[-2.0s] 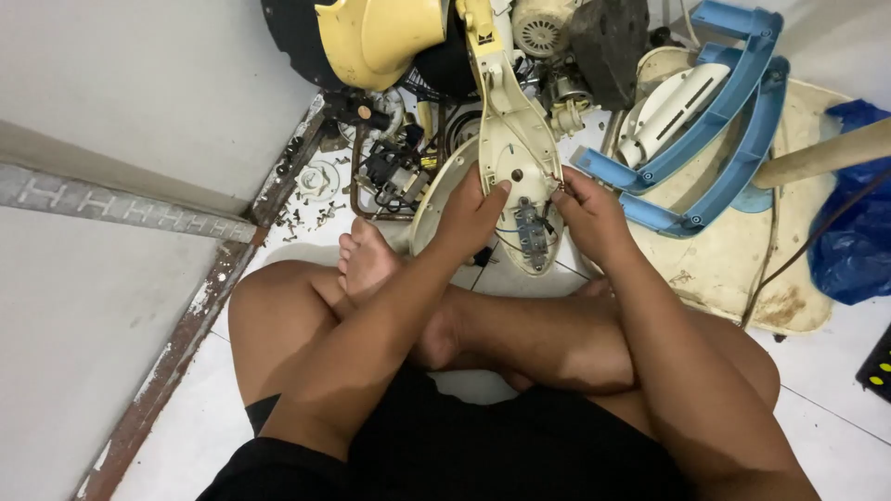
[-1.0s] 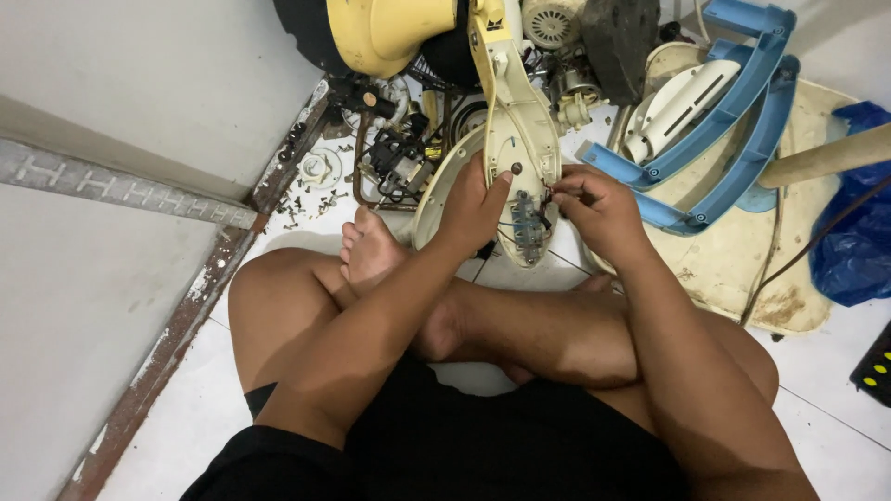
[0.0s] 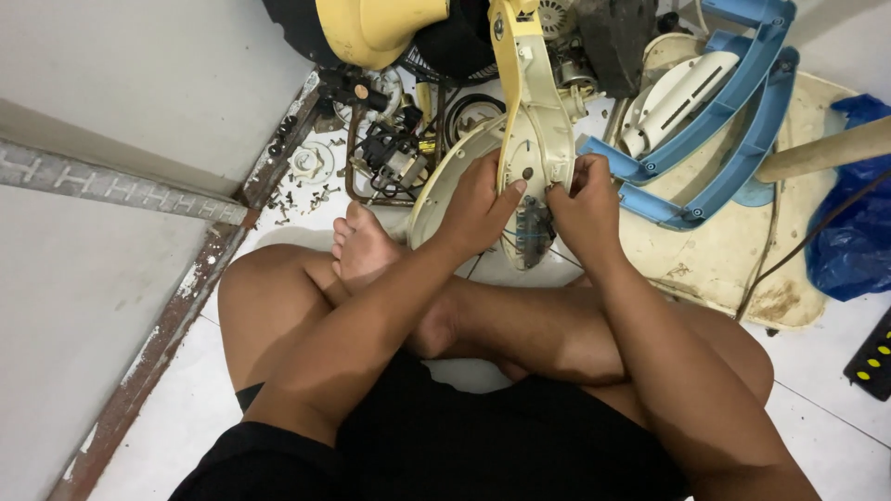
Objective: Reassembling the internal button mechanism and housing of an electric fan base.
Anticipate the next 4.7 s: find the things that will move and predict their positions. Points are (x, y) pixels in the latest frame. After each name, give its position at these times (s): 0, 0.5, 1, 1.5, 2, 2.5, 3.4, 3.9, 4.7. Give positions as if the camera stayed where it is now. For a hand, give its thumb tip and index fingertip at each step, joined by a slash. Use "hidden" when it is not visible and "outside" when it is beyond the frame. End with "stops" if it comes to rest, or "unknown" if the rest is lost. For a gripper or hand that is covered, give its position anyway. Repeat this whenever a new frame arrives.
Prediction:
yellow and cream fan body housing: (535, 134) (527, 132) (536, 139) (523, 143) (516, 142) (518, 139) (522, 141) (521, 141) (532, 141)
black-handled screwdriver: hidden hidden hidden hidden (559, 187) (564, 200) (567, 248) (565, 241) (553, 247)
left hand: (520, 176)/(508, 146) (508, 169)/(497, 142) (523, 187)/(511, 155) (517, 191)/(503, 151) (500, 186)/(485, 150) (498, 192)/(482, 149) (508, 200)/(491, 157) (504, 201)/(491, 157) (505, 206)/(500, 159)
right hand: (551, 187)/(570, 168) (547, 185)/(568, 148) (539, 188)/(567, 152) (545, 183)/(554, 157) (559, 205)/(558, 193) (563, 223)/(568, 208) (579, 264)/(574, 246) (568, 256)/(576, 238) (560, 269)/(573, 251)

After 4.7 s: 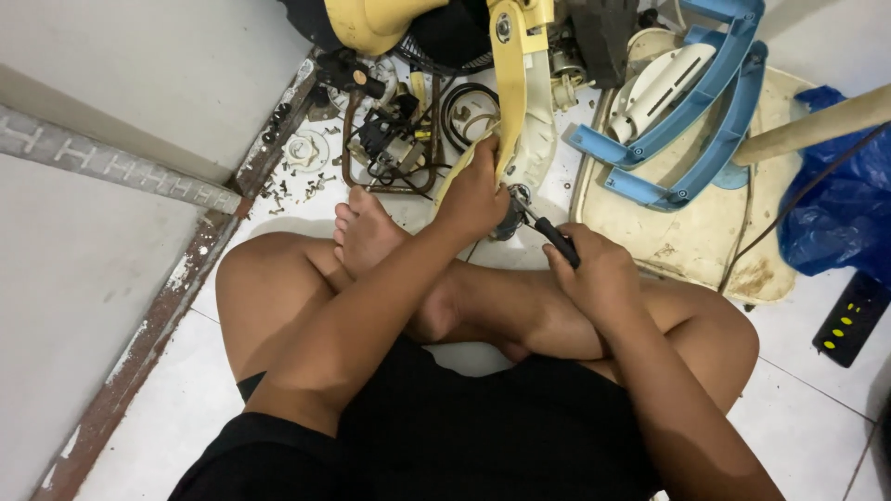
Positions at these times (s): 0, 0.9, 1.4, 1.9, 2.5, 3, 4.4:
yellow and cream fan body housing: (523, 122) (513, 121) (503, 122) stops
black-handled screwdriver: (544, 227) (552, 220) (556, 216) (553, 220) (557, 214) (557, 214) (533, 190)
right hand: (551, 249)/(563, 231) (564, 236)/(578, 215) (565, 242)/(581, 218) (575, 233)/(587, 212) (576, 232)/(598, 205) (578, 229)/(586, 211) (523, 207)/(530, 199)

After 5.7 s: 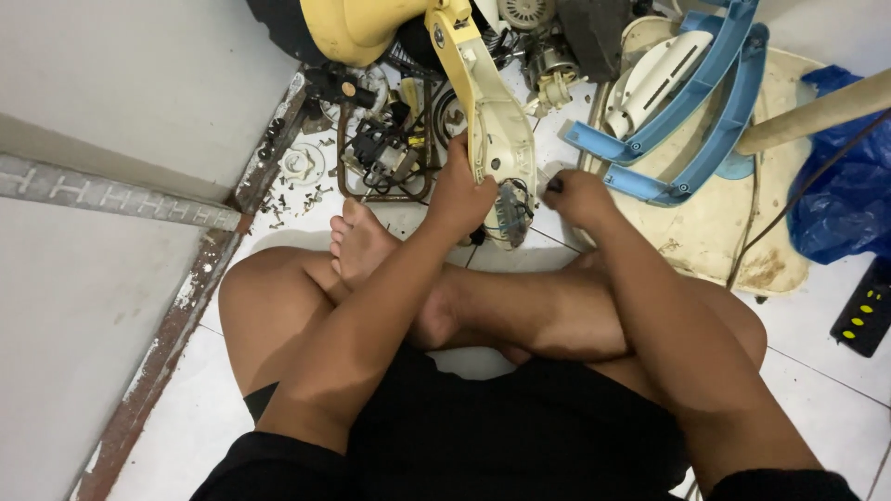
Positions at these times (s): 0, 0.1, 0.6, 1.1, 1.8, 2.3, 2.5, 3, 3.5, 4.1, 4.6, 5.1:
yellow and cream fan body housing: (497, 125) (498, 124) (499, 138) (507, 142) stops
black-handled screwdriver: (555, 185) (577, 170) (586, 291) (565, 311) (554, 298) (549, 292) (553, 298) (556, 295) stops
push-button switch assembly with wires: (511, 212) (511, 212) (515, 224) (519, 230) stops
left hand: (485, 176)/(468, 137) (485, 178)/(470, 137) (487, 186)/(477, 142) (493, 190)/(486, 147) stops
right hand: (548, 201)/(556, 193) (573, 187)/(577, 174) (588, 321)/(591, 303) (573, 334)/(570, 311) (551, 298)/(562, 300) (558, 309)/(552, 291) (546, 320)/(580, 306) (561, 314)/(577, 289) (553, 318)/(572, 285) (555, 312)/(573, 281) (570, 312)/(577, 288) (570, 301)/(584, 274)

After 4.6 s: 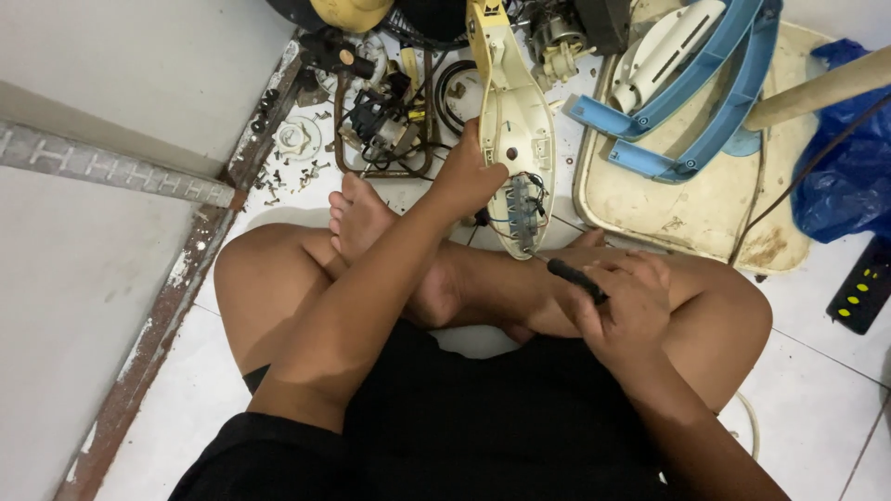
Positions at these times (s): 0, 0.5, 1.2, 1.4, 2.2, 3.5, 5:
black-handled screwdriver: (562, 270) (564, 267) (561, 267) (563, 261) (561, 267) (533, 251) (540, 169)
left hand: (496, 171)/(489, 123) (496, 169)/(487, 122) (497, 169)/(487, 123) (496, 170)/(488, 123) (494, 170)/(489, 124) (496, 167)/(485, 126) (484, 162)/(471, 120)
right hand: (574, 290)/(582, 266) (574, 279)/(589, 251) (557, 282)/(576, 253) (584, 273)/(588, 253) (585, 297)/(567, 253) (518, 260)/(537, 247) (543, 186)/(554, 188)

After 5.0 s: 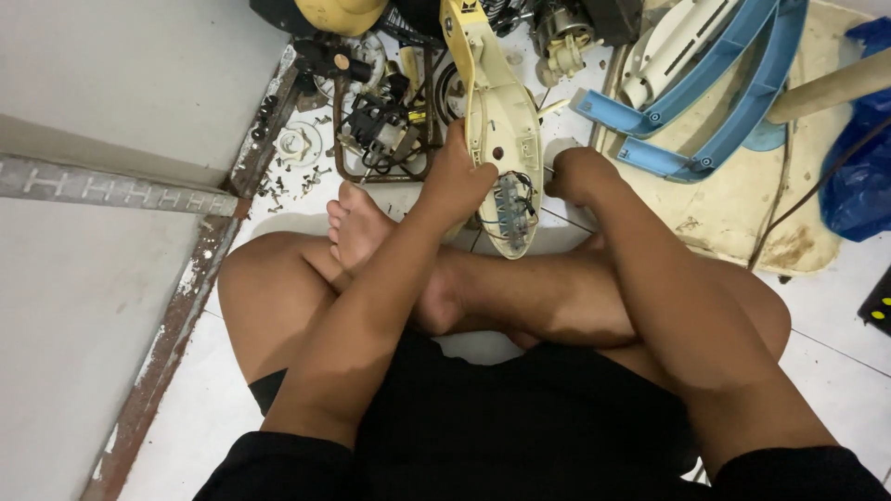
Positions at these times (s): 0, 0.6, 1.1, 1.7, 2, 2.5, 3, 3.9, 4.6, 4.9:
yellow and cream fan body housing: (498, 120) (503, 119) (499, 119) (501, 118) (500, 121) (502, 118) (499, 107) (494, 98) (500, 97) (482, 99)
black-handled screwdriver: (548, 170) (608, 161) (585, 165) (564, 170) (555, 172) (550, 174) (536, 194) (547, 182) (538, 175) hidden
push-button switch assembly with wires: (511, 209) (515, 213) (511, 213) (514, 211) (513, 211) (513, 208) (514, 196) (516, 190) (517, 186) (522, 183)
left hand: (486, 168)/(473, 125) (492, 165)/(474, 126) (485, 167)/(470, 129) (487, 167)/(472, 125) (484, 167)/(468, 126) (487, 167)/(471, 125) (487, 166)/(469, 118) (491, 159)/(464, 110) (492, 159)/(466, 107) (489, 161)/(454, 112)
right hand: (551, 188)/(563, 189) (591, 185)/(596, 166) (553, 200)/(552, 192) (553, 202)/(558, 198) (563, 185)/(562, 178) (556, 185)/(554, 176) (511, 207)/(533, 185) (523, 194)/(536, 179) (512, 192)/(530, 177) (516, 194)/(555, 143)

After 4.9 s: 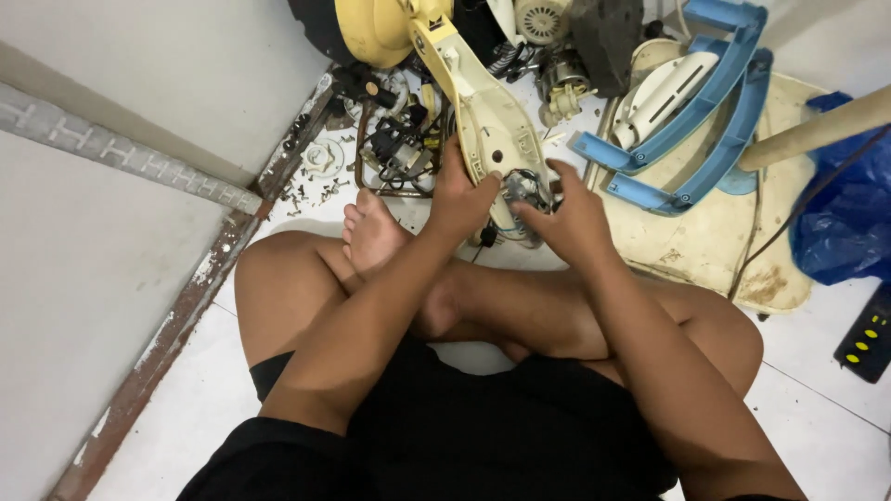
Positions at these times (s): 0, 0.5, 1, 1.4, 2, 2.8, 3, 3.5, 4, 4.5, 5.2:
yellow and cream fan body housing: (491, 122) (483, 96) (509, 94) (500, 120) (526, 121) (535, 103) (539, 103) (536, 104) (523, 85) (532, 81) (539, 111)
black-handled screwdriver: hidden hidden hidden outside (683, 439) (565, 230) (566, 218) (564, 197) (596, 211) (621, 215) (605, 201)
push-button switch assembly with wires: (522, 198) (497, 175) (507, 174) (500, 198) (523, 207) (537, 191) (547, 186) (547, 175) (548, 176) (571, 185) (577, 210)
left hand: (494, 175)/(466, 132) (466, 148)/(449, 90) (481, 139)/(473, 82) (475, 171)/(463, 116) (505, 178)/(492, 135) (520, 159)/(504, 114) (527, 163)/(506, 120) (523, 166)/(507, 112) (516, 141)/(494, 90) (527, 138)/(500, 79) (544, 172)/(540, 127)
right hand: (516, 206)/(553, 166) (615, 272)/(619, 233) (715, 301)/(682, 264) outside (666, 370)/(681, 328) (522, 203)/(550, 176) (531, 197)/(551, 173) (538, 183)/(552, 164) (561, 189)/(573, 172) (599, 181)/(604, 167) (593, 182)/(580, 174)

